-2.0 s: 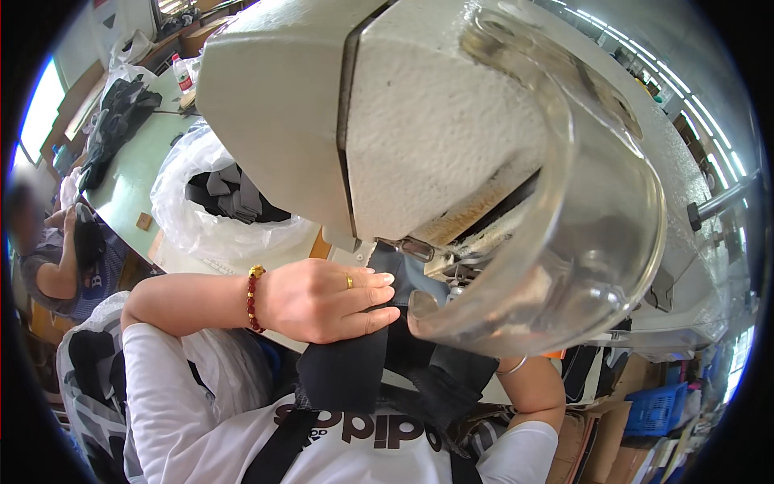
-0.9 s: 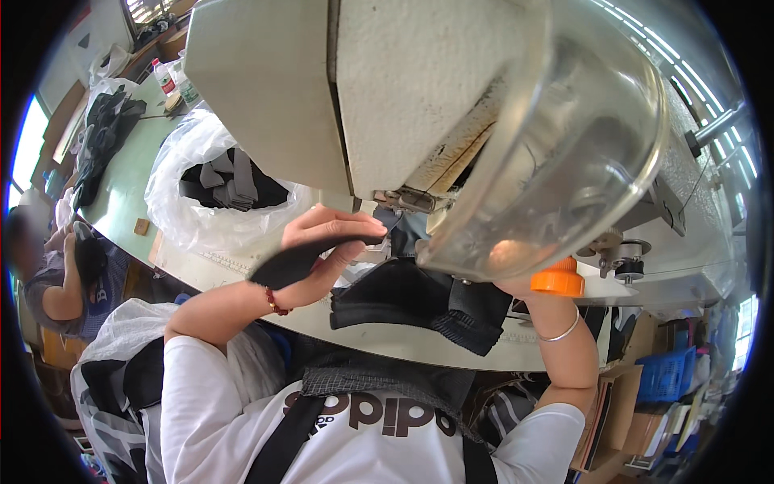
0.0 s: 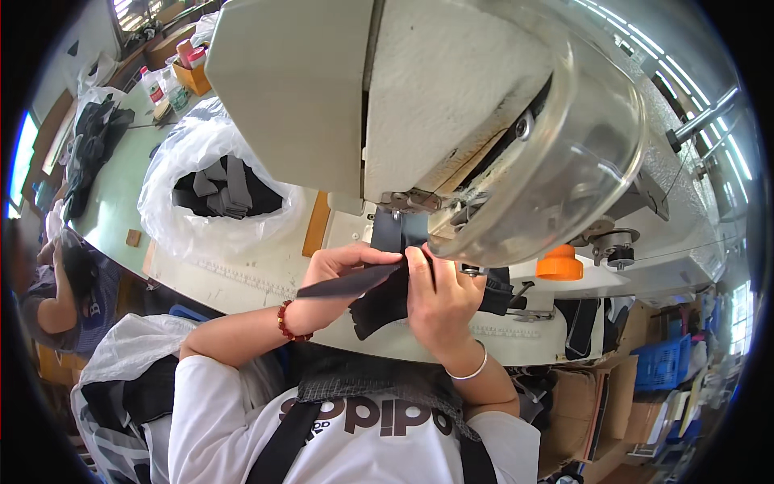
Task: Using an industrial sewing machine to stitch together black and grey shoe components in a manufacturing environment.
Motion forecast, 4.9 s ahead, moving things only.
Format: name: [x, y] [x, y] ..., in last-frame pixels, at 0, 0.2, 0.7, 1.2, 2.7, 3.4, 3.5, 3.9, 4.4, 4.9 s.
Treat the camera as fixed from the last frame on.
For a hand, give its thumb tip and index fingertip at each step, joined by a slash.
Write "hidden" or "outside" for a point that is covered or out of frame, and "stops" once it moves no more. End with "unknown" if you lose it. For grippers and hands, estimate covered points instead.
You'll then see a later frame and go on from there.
dark grey fabric panel: [351, 282] [334, 237] [346, 273] [347, 301] [379, 302] [363, 297] [365, 305] [346, 305] [351, 300] [363, 307]
black shoe upper: [399, 300] [400, 296] [397, 296] [417, 279] [437, 274] [430, 292] [425, 282] [412, 304] [409, 291] [412, 294]
left hand: [382, 275]/[395, 258] [372, 263]/[383, 245] [380, 274]/[386, 263] [379, 275]/[379, 263] [402, 288]/[396, 273] [385, 294]/[386, 273] [380, 297]/[384, 275] [372, 289]/[376, 278] [359, 277]/[379, 247] [358, 294]/[380, 264]
right hand: [417, 266]/[412, 247] [410, 269]/[406, 247] [410, 268]/[407, 246] [443, 258]/[436, 240] [454, 255]/[450, 250] [447, 255]/[445, 246] [448, 254]/[446, 244] [412, 268]/[402, 251] [415, 263]/[408, 256] [415, 266]/[407, 258]

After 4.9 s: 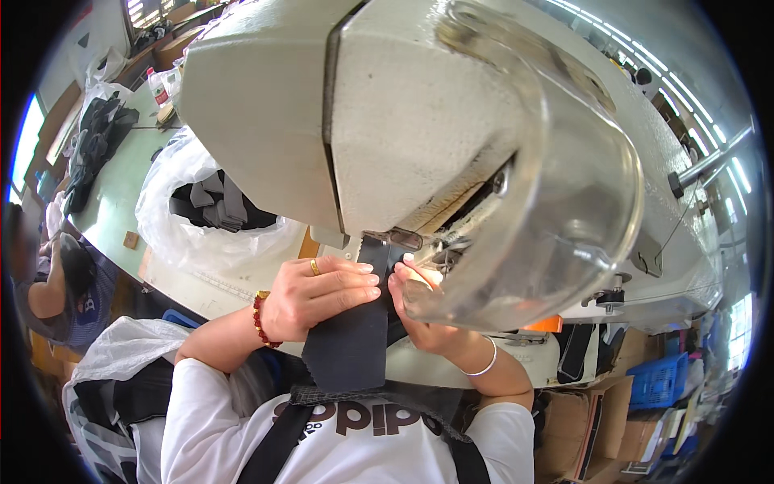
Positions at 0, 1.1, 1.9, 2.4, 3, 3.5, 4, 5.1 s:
dark grey fabric panel: [351, 329] [353, 306] [349, 304] [352, 308] [355, 301] [315, 240] [307, 244] [336, 271]
black shoe upper: [400, 317] [403, 308] [398, 307] [400, 307] [399, 301] [382, 293] [387, 297] [380, 302]
left hand: [346, 316]/[369, 287] [354, 289]/[375, 265] [364, 297]/[375, 276] [357, 305]/[371, 283] [359, 295]/[378, 268] [341, 243]/[346, 240] [335, 254]/[347, 234] [355, 273]/[373, 261]
right hand: [405, 289]/[397, 281] [417, 278]/[400, 258] [417, 282]/[407, 261] [403, 296]/[398, 274] [406, 280]/[399, 246] [356, 352]/[395, 295] [399, 316]/[408, 330] [411, 324]/[416, 321]

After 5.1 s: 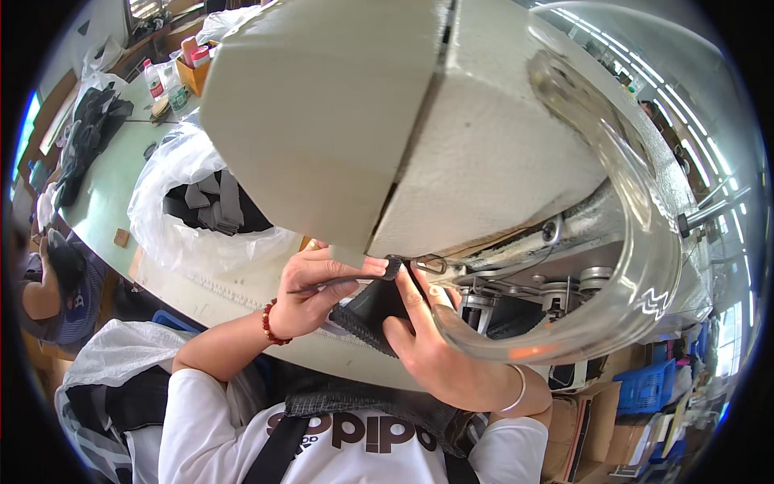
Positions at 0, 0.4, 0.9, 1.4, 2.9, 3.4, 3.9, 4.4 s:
dark grey fabric panel: [339, 281] [348, 297] [304, 254] [341, 297] [362, 306] [361, 304] [364, 313] [362, 310]
black shoe upper: [381, 312] [390, 316] [381, 310] [388, 319] [408, 308] [412, 310] [428, 306] [423, 304]
left hand: [358, 283]/[376, 272] [349, 294]/[380, 285] [343, 267]/[351, 256] [349, 299]/[372, 281] [354, 291]/[379, 273] [355, 308]/[389, 276] [361, 289]/[384, 275] [363, 287]/[381, 273]
right hand: [412, 334]/[418, 331] [409, 339]/[401, 298] [423, 330]/[422, 315] [415, 335]/[402, 300] [415, 327]/[411, 305] [426, 341]/[424, 320] [699, 344]/[702, 328] [711, 306]/[705, 301]

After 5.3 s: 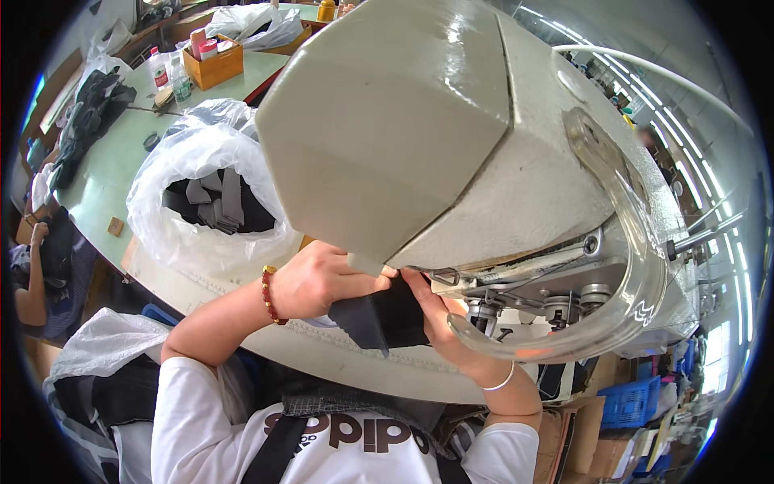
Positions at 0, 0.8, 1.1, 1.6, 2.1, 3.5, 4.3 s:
dark grey fabric panel: [360, 318] [358, 318] [358, 317] [360, 304] [350, 299] [341, 264] [341, 271]
black shoe upper: [409, 315] [407, 314] [405, 313] [402, 309] [385, 323] [376, 313] [376, 314]
left hand: [367, 296]/[380, 282] [365, 291]/[378, 283] [362, 290]/[380, 280] [357, 294]/[381, 277] [352, 293]/[380, 277] [352, 276]/[369, 268] [329, 280]/[367, 277]
right hand: [434, 291]/[405, 264] [460, 295]/[425, 266] [449, 288]/[411, 259] [430, 298]/[408, 267] [378, 336]/[403, 289] [412, 330]/[399, 302] [407, 322]/[398, 303]

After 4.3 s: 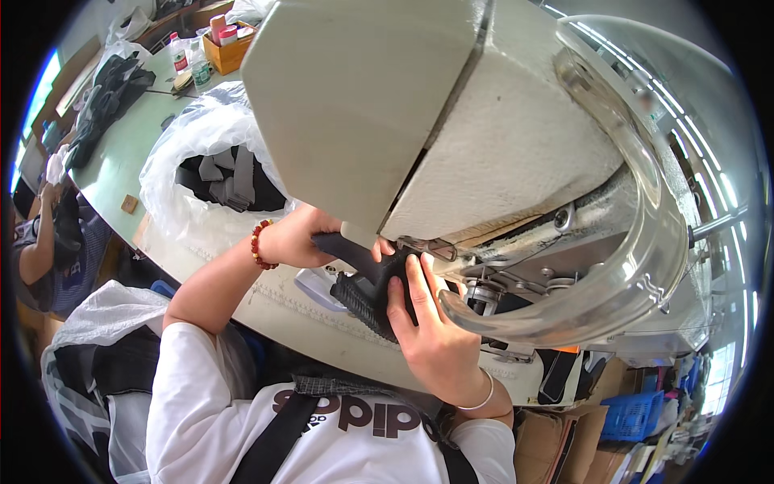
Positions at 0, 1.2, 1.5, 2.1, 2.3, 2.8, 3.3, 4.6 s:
dark grey fabric panel: [347, 252] [357, 274] [358, 274] [366, 291] [366, 295] [364, 299] [367, 303] [361, 287]
black shoe upper: [380, 298] [403, 288] [403, 284] [413, 283] [412, 284] [405, 284] [409, 284] [398, 285]
left hand: [335, 260]/[373, 258] [358, 285]/[379, 264] [354, 271]/[378, 254] [359, 296]/[364, 286] [361, 299]/[371, 287] [349, 299]/[375, 291] [361, 305]/[376, 295] [359, 297]/[370, 281]
right hand: [411, 308]/[402, 288] [433, 291]/[428, 264] [378, 325]/[415, 285] [414, 311]/[407, 296] [409, 313]/[404, 302] [402, 311]/[401, 308] [404, 306]/[403, 304] [392, 306]/[402, 318]

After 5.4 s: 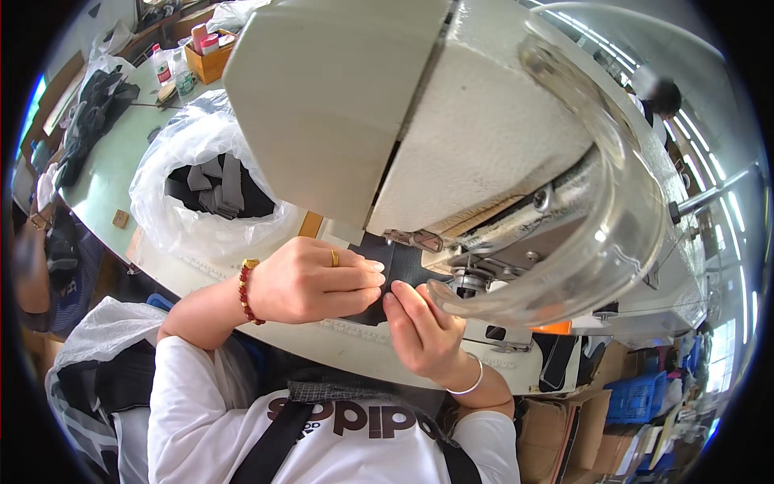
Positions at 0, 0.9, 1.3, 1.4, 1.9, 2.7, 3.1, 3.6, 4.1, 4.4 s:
dark grey fabric panel: [369, 278] [370, 271] [369, 267] [369, 269] [368, 251] stops
black shoe upper: [409, 273] [397, 273] [400, 270] [404, 269] [389, 270] [390, 273] [387, 269] [393, 270] [395, 267] [397, 265]
left hand: [356, 297]/[362, 287] [362, 271]/[365, 267] [358, 264]/[375, 261] [354, 262]/[375, 261] [339, 255]/[363, 250] [359, 280]/[372, 276] [356, 271]/[370, 266] [361, 282]/[374, 274] stops
right hand: [397, 304]/[394, 300] [401, 285]/[395, 270] [404, 289]/[412, 259] [421, 281]/[426, 256] [408, 285]/[396, 271] [407, 288]/[397, 272] [412, 282]/[399, 268] [403, 284]/[398, 279] stops

